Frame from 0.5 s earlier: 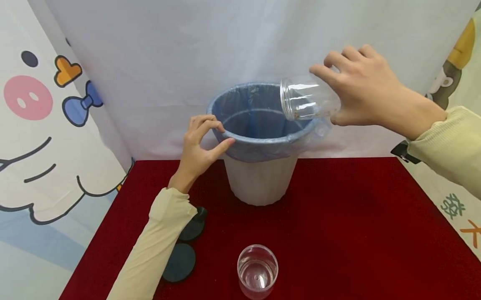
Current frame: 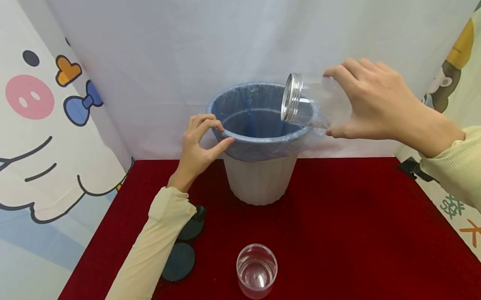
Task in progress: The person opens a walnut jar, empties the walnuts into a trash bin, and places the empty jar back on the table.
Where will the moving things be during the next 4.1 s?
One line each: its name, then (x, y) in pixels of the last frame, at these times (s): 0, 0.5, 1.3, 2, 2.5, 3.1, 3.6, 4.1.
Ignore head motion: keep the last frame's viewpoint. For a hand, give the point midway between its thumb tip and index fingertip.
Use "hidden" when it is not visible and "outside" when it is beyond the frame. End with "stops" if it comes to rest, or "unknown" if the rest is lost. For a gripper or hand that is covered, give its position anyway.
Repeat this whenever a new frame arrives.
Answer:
clear plastic jar with silver rim: (316, 102) (318, 108) (335, 114) (341, 125) (344, 132) (340, 147) (331, 157) (317, 167)
right hand: (320, 109) (324, 117) (337, 123) (339, 135) (338, 142) (332, 155) (323, 162) (310, 172)

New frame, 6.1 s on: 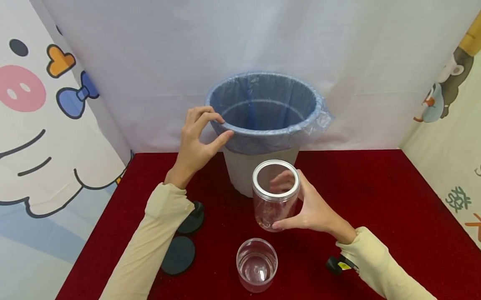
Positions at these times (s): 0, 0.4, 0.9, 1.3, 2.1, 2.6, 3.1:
clear plastic jar with silver rim: (275, 196) (271, 198) (262, 201) (259, 202) (253, 208) (257, 210) (258, 211)
right hand: (271, 197) (266, 200) (259, 203) (256, 204) (250, 208) (253, 211) (255, 212)

